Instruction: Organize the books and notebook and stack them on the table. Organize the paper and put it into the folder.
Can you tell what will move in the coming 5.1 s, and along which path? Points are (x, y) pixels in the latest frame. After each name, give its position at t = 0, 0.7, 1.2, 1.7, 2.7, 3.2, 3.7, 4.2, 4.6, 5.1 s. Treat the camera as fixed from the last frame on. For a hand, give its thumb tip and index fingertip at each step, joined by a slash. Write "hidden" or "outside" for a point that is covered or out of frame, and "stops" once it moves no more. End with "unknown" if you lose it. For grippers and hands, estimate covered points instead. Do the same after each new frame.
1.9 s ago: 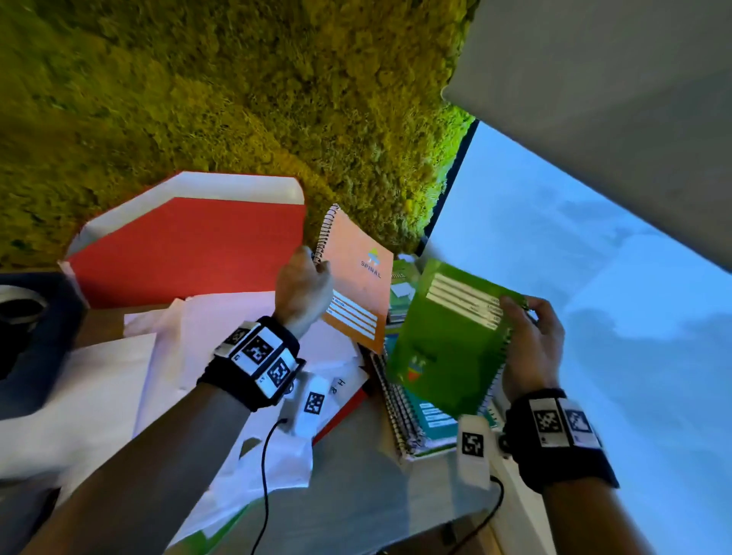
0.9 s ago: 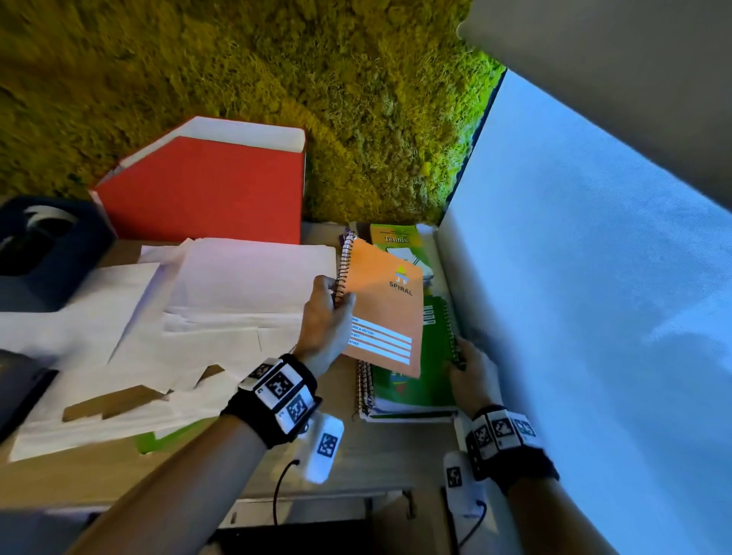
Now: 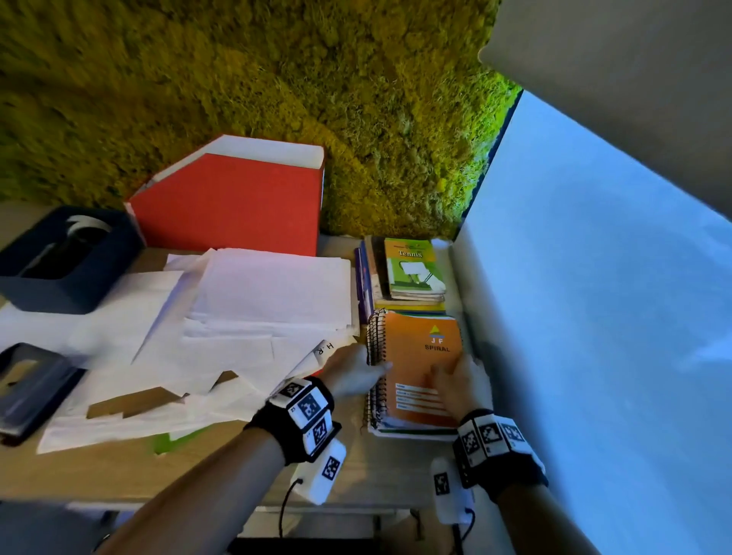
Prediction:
orange spiral notebook: (419, 368) (369, 326) stops
stack of white paper: (271, 293) (295, 297) (312, 294) (285, 231) (286, 234) (291, 248) (250, 237) (247, 242) (259, 244) (246, 239)
dark blue storage box: (69, 259) (69, 259) (69, 259) (69, 259) (69, 259) (69, 259) (75, 252) (36, 213) (49, 210) (73, 210)
white sheet marked IT: (91, 320) (91, 320) (91, 320) (91, 320) (91, 320) (91, 320) (58, 332) outside (11, 261) (32, 250)
left hand: (390, 359)/(376, 362) (189, 305)/(168, 304) (213, 277)/(204, 282) (201, 174)/(178, 194) (175, 231)/(163, 210) (150, 238)/(134, 236) (18, 257)/outside outside outside outside
right hand: (437, 364)/(452, 354) (297, 338)/(313, 330) (267, 313)/(289, 297) (241, 238)/(249, 236) (215, 249)/(221, 240) (255, 244)/(262, 248) (190, 227)/(194, 233) (170, 227)/(170, 226) (180, 227)/(188, 231) (163, 218)/(165, 218)

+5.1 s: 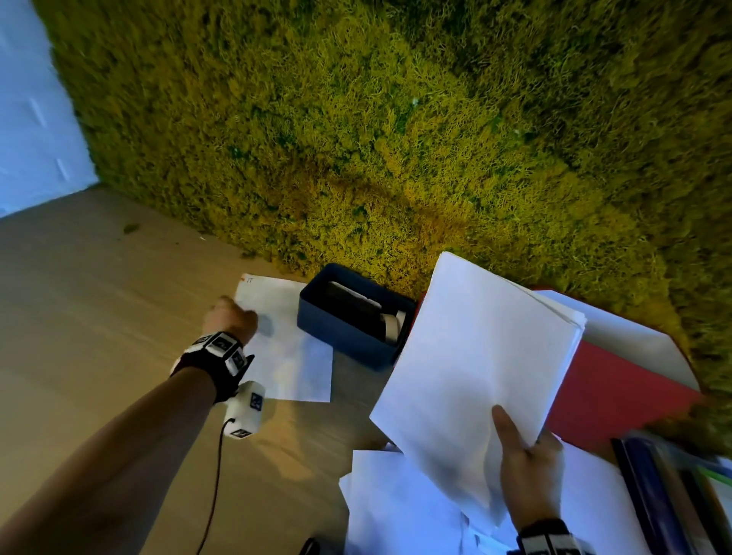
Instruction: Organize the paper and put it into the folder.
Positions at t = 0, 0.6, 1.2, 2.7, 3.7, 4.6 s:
stack of white paper: (478, 375) (428, 381) (472, 338) (578, 445) (295, 414) (288, 415)
white sheet marked IT: (284, 339) (259, 320) (392, 289) hidden hidden hidden
gray and black hole punch: (311, 548) (311, 548) (311, 548) (311, 548) (311, 548) outside
left hand: (254, 313)/(232, 309) (238, 291)/(236, 272) (388, 355)/(403, 320) (517, 421)/(494, 394) (261, 379)/(264, 371) (303, 455)/(302, 459)
right hand: (498, 411)/(497, 409) (458, 410)/(463, 391) (508, 403)/(477, 384) (637, 491)/(626, 490) (346, 449)/(346, 448) outside/(322, 538)

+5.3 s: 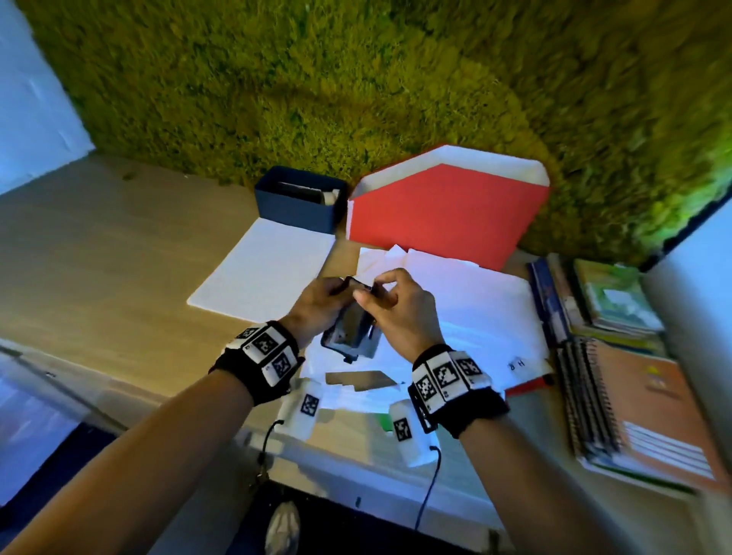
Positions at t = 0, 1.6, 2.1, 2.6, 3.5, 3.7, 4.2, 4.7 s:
gray and black hole punch: (353, 323) (521, 339) stops
stack of white paper: (475, 303) (465, 296) (474, 297) (508, 277) (464, 235) (465, 230) (403, 185) (273, 252)
left hand: (361, 289)/(359, 306) (420, 285)/(397, 289) (428, 292)/(419, 291) (433, 247)/(408, 248) (430, 231)/(428, 220) (428, 232)/(424, 217) (343, 206)/(344, 208) (230, 242)/(222, 241)
right hand: (360, 293)/(379, 288) (513, 324)/(518, 338) (516, 307)/(516, 321) (523, 269)/(529, 261) (474, 253)/(492, 252) (473, 260)/(493, 252) (421, 234)/(435, 229) (300, 265)/(307, 261)

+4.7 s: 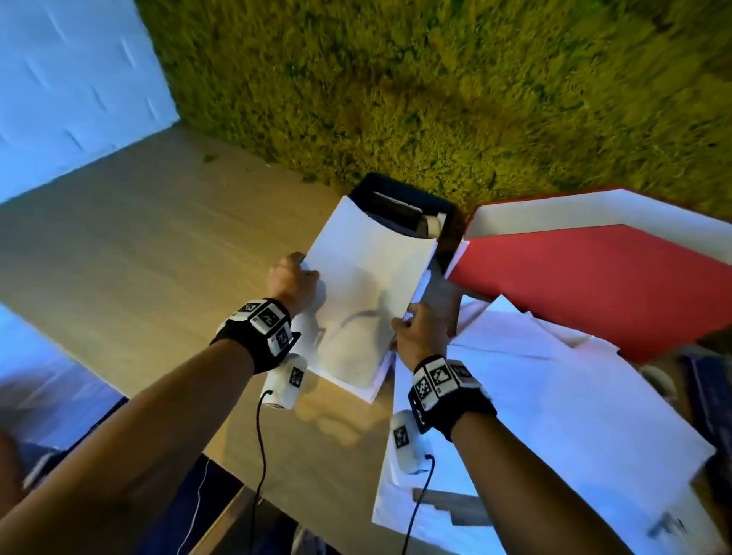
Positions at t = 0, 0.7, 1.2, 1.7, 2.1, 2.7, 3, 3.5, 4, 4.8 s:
stack of white paper: (360, 292) (339, 309) (339, 309) (339, 309) (339, 309) (339, 309) (339, 309) (339, 309) (339, 309) hidden
stack of white paper: (560, 418) (560, 418) (610, 472) (651, 501) (607, 485) (660, 495) (660, 529) outside outside (377, 315)
left hand: (312, 273)/(302, 267) (462, 349)/(450, 340) (486, 397)/(465, 348) (490, 384)/(462, 362) (500, 383)/(468, 348) (577, 396)/(551, 365) (580, 435)/(546, 403) (601, 330)/(576, 292) (576, 335)/(543, 288) (322, 284)/(313, 269)
right hand: (392, 319)/(399, 312) (501, 372)/(507, 368) (559, 445)/(587, 454) (621, 394)/(635, 386) (578, 415)/(607, 437) (663, 462)/(710, 474) (664, 479)/(685, 485) outside (672, 415)/(682, 416) (406, 339)/(409, 337)

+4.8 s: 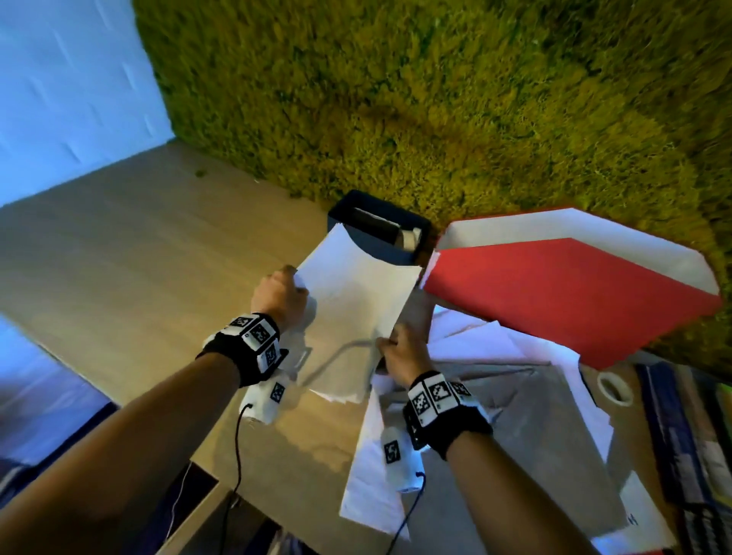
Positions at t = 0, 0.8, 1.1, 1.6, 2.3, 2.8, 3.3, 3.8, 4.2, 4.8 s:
stack of white paper: (347, 315) (336, 333) (328, 272) (342, 240) (330, 321) (316, 319) stops
bunch of brown envelopes: (520, 452) (520, 452) (520, 452) (520, 452) (520, 452) (520, 452) (501, 477) (597, 484) (691, 438) (661, 481)
left hand: (300, 289)/(293, 276) (311, 305)/(299, 296) (295, 252)/(288, 244) (301, 250)/(283, 237) (305, 291)/(284, 281) (436, 348)/(433, 349) (466, 379)/(456, 366) (525, 392)/(510, 373) (489, 319)/(499, 330) (506, 338)/(501, 348)
right hand: (377, 342)/(381, 340) (345, 320)/(368, 333) (362, 269)/(381, 266) (364, 288)/(393, 283) (357, 335)/(365, 339) (461, 374)/(459, 373) (585, 492)/(617, 516) (632, 457)/(637, 449) outside outside/(721, 441)

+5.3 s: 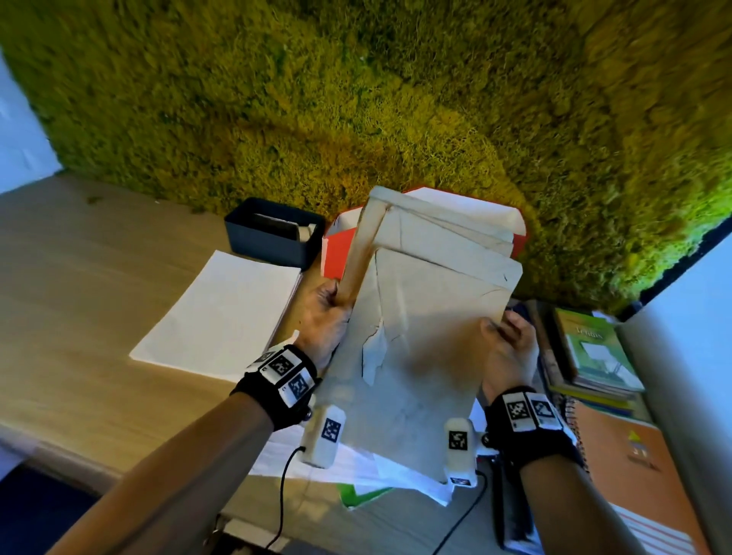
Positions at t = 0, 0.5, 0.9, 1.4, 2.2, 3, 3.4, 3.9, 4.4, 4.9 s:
bunch of brown envelopes: (417, 332) (426, 303) (414, 286) (434, 268) (412, 291) (264, 269) (144, 296) (142, 307) (132, 302) (132, 302)
left hand: (358, 305)/(363, 293) (342, 263)/(355, 276) (359, 260)/(359, 253) (385, 272)/(382, 254) (373, 302)/(369, 292) (188, 273)/(178, 271) (55, 290)/(53, 285) (83, 263)/(59, 251) (282, 297)/(279, 298) (364, 348)/(339, 313)
right hand: (482, 319)/(497, 311) (512, 292)/(516, 291) (503, 285)/(503, 289) (493, 250)/(513, 246) (434, 328)/(451, 315) (278, 303)/(282, 287) (130, 321)/(144, 315) (156, 308)/(148, 313) (315, 333)/(310, 341) (448, 403)/(478, 411)

